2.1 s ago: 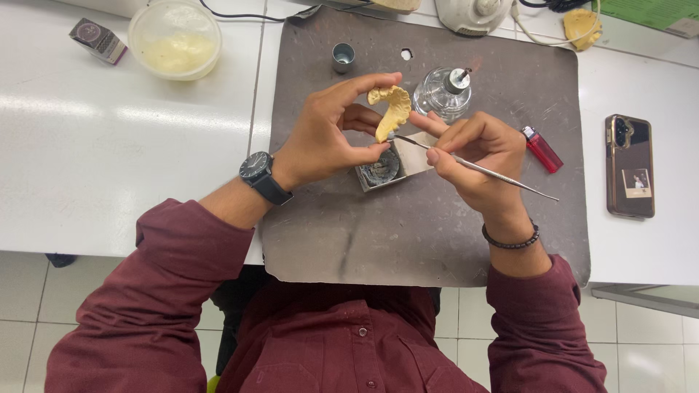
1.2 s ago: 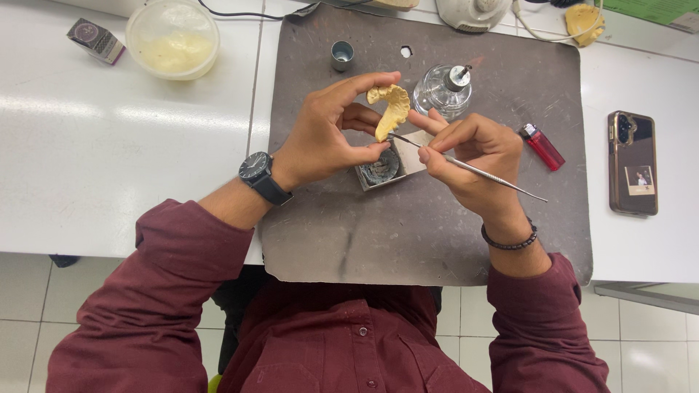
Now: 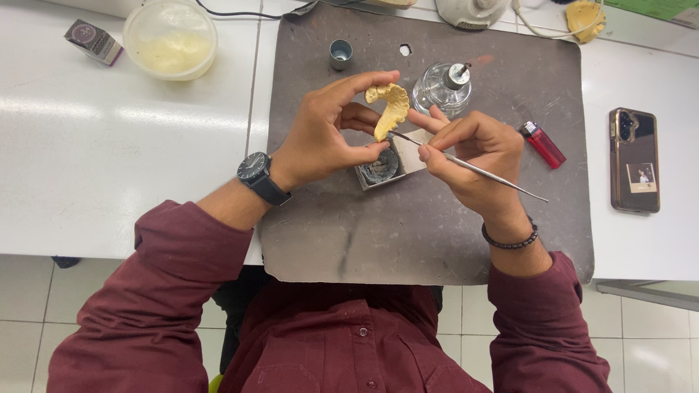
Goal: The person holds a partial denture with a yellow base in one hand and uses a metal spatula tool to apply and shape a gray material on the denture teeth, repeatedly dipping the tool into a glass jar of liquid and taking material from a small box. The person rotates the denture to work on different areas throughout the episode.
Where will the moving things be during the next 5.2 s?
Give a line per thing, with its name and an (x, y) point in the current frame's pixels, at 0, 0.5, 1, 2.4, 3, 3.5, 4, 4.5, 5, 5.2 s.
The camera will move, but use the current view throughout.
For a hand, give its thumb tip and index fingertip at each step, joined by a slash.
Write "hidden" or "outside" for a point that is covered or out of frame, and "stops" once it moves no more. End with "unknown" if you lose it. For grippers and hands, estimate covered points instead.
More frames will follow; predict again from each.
yellow dental model: (393, 108) (393, 107) (394, 105) (407, 120) (404, 119) (398, 108) (383, 94) stops
metal wax spatula: (467, 166) (467, 167) (547, 131) (446, 161) (442, 156) (435, 152) (525, 113) (503, 118) stops
left hand: (383, 146)/(393, 74) (384, 144)/(394, 71) (383, 144)/(391, 71) (384, 158)/(398, 87) (391, 148)/(398, 73) (385, 131)/(395, 94) (381, 113)/(378, 70) (377, 117)/(378, 72) (379, 114)/(379, 86) (383, 118)/(385, 84)
right hand: (424, 145)/(438, 149) (424, 148)/(435, 154) (558, 98)/(525, 105) (407, 149)/(422, 137) (403, 146)/(421, 130) (411, 139)/(411, 119) (521, 83)/(512, 79) (488, 94)/(493, 91) stops

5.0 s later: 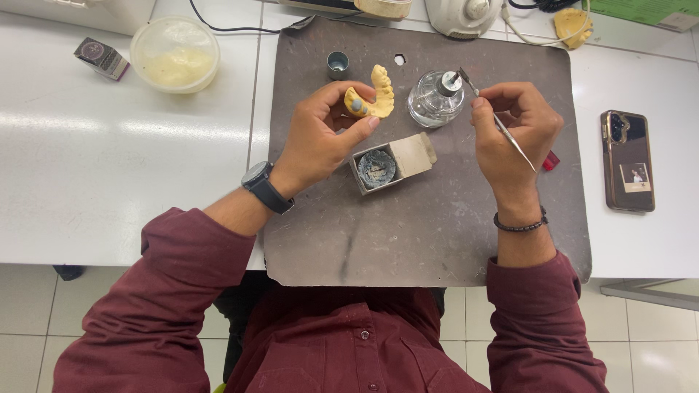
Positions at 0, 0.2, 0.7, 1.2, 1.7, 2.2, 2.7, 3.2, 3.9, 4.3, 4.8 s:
yellow dental model: (379, 104) (384, 102) (383, 105) (382, 100) (349, 87) (354, 94) (378, 118) (386, 139) (387, 141) (390, 137) (380, 124)
metal wax spatula: (498, 121) (498, 121) (500, 121) (502, 121) (448, 177) (436, 182) (497, 143) (489, 163) (486, 166) (500, 156) (514, 128)
left hand: (376, 121)/(375, 94) (380, 125)/(381, 92) (379, 123)/(374, 69) (379, 120)/(385, 90) (357, 103)/(343, 45) (364, 106)/(349, 74) (378, 133)/(387, 106) (383, 149)/(398, 130) (386, 151)/(399, 132) (386, 148)/(400, 129) (372, 136)/(386, 115)
right hand: (483, 97)/(485, 95) (482, 97)/(484, 95) (481, 94)/(485, 92) (485, 92)/(484, 88) (403, 172)/(417, 171) (400, 170)/(414, 169) (458, 129)/(467, 125) (440, 139)/(460, 148) (433, 143)/(452, 151) (454, 132)/(473, 138) (489, 98)/(497, 99)

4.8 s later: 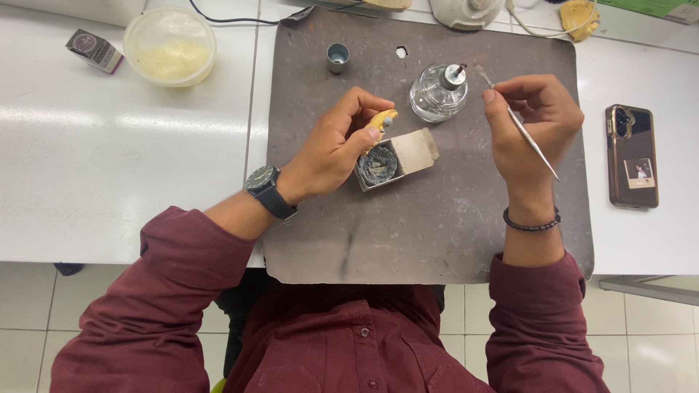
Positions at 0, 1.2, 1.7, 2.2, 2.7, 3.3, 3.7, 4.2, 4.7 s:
yellow dental model: (381, 119) (373, 112) (373, 111) (380, 124) (387, 138) stops
metal wax spatula: (518, 122) (456, 173) (440, 175) (489, 152) (488, 164) stops
left hand: (373, 131)/(388, 110) (368, 120)/(378, 101) (368, 120)/(378, 101) (370, 130)/(387, 110) (380, 145)/(398, 129) (381, 146)/(395, 130) (381, 146)/(396, 131) (381, 151)/(399, 136) (382, 150)/(398, 136)
right hand: (492, 92)/(501, 93) (408, 163)/(425, 168) (401, 159)/(418, 163) (443, 134)/(457, 133) (436, 145)/(453, 150) stops

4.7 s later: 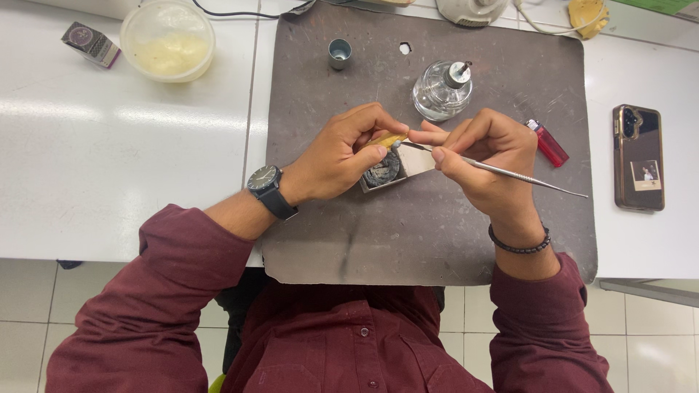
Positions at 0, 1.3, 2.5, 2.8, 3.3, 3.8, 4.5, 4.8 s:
yellow dental model: (390, 141) (384, 119) (393, 136) (393, 136) (394, 134) (388, 122) (384, 103) (384, 101)
metal wax spatula: (493, 169) (520, 139) (497, 163) (498, 164) (517, 151) (523, 126) (504, 117) (503, 115)
left hand: (383, 149)/(400, 135) (378, 130)/(393, 108) (388, 146)/(409, 127) (387, 146)/(408, 126) (387, 146)/(406, 124) (382, 132)/(403, 109) (384, 117)/(394, 79) (385, 117)/(395, 79)
right hand: (435, 146)/(454, 151) (471, 110)/(489, 111) (444, 142)/(462, 147) (445, 142)/(461, 147) (474, 125)/(488, 133) (499, 92)/(514, 101) (488, 94)/(490, 92) (486, 91)/(490, 82)

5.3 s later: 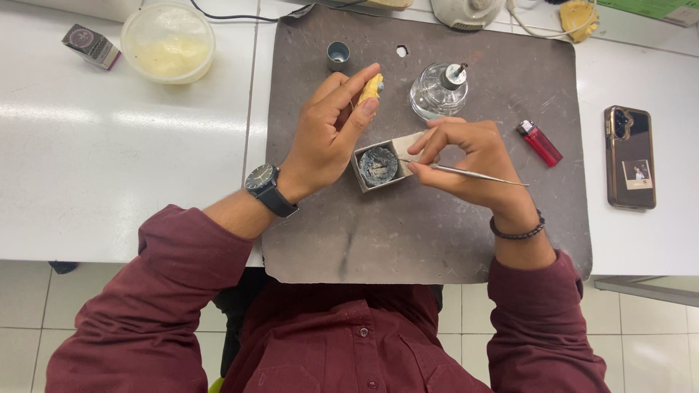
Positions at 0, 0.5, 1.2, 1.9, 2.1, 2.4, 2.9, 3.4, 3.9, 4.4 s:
yellow dental model: (371, 88) (372, 91) (394, 115) (393, 130) (390, 135) (390, 139) (390, 141) (390, 141) (382, 139) (371, 131)
metal wax spatula: (461, 171) (444, 176) (492, 154) (498, 161) (494, 160) (494, 160) (492, 166) (491, 165) (512, 147) (527, 131)
left hand: (374, 105)/(378, 67) (375, 107)/(379, 69) (387, 125)/(402, 96) (388, 127)/(407, 116) (382, 122)/(406, 123) (384, 125)/(406, 132) (385, 128)/(404, 134) (384, 127)/(403, 135) (377, 120)/(397, 135) (363, 109)/(390, 125)
right hand: (412, 165)/(430, 166) (404, 163)/(418, 165) (445, 136)/(461, 134) (449, 136)/(467, 139) (445, 139)/(462, 141) (442, 144)/(458, 144) (434, 147)/(451, 151) (434, 146)/(452, 150) (468, 117)/(484, 127) (500, 93)/(520, 101)

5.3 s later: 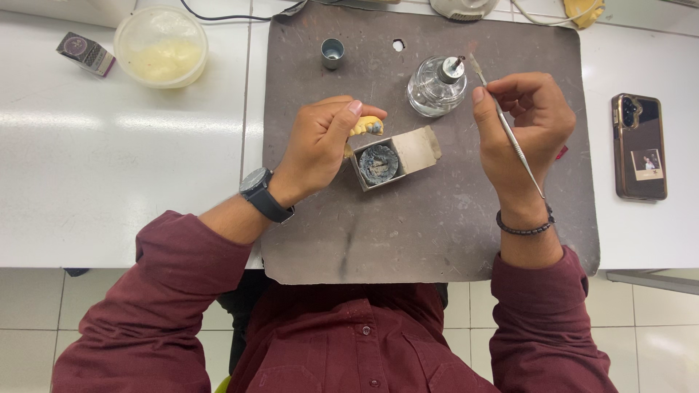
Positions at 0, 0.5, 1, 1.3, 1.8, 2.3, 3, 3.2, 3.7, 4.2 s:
yellow dental model: (365, 126) (359, 123) (353, 121) (351, 119) (357, 92) (354, 90) (383, 109) (402, 137) stops
metal wax spatula: (507, 127) (502, 113) (497, 111) (497, 111) (476, 157) (449, 169) (504, 145) (510, 147) (514, 153) (515, 153)
left hand: (355, 102)/(382, 118) (349, 100)/(380, 116) (344, 98)/(378, 112) (346, 96)/(378, 107) (346, 85)/(361, 59) (346, 82)/(358, 54) (378, 114)/(386, 75) (396, 146)/(414, 106) (397, 154)/(417, 115) (397, 153)/(419, 116)
right hand: (480, 89)/(494, 93) (484, 89)/(486, 87) (476, 85)/(482, 81) (478, 89)/(481, 86) (422, 152)/(439, 154) (404, 156)/(423, 160) (452, 124)/(467, 123) (463, 131)/(478, 131) (455, 135)/(476, 142) (454, 134)/(475, 139)

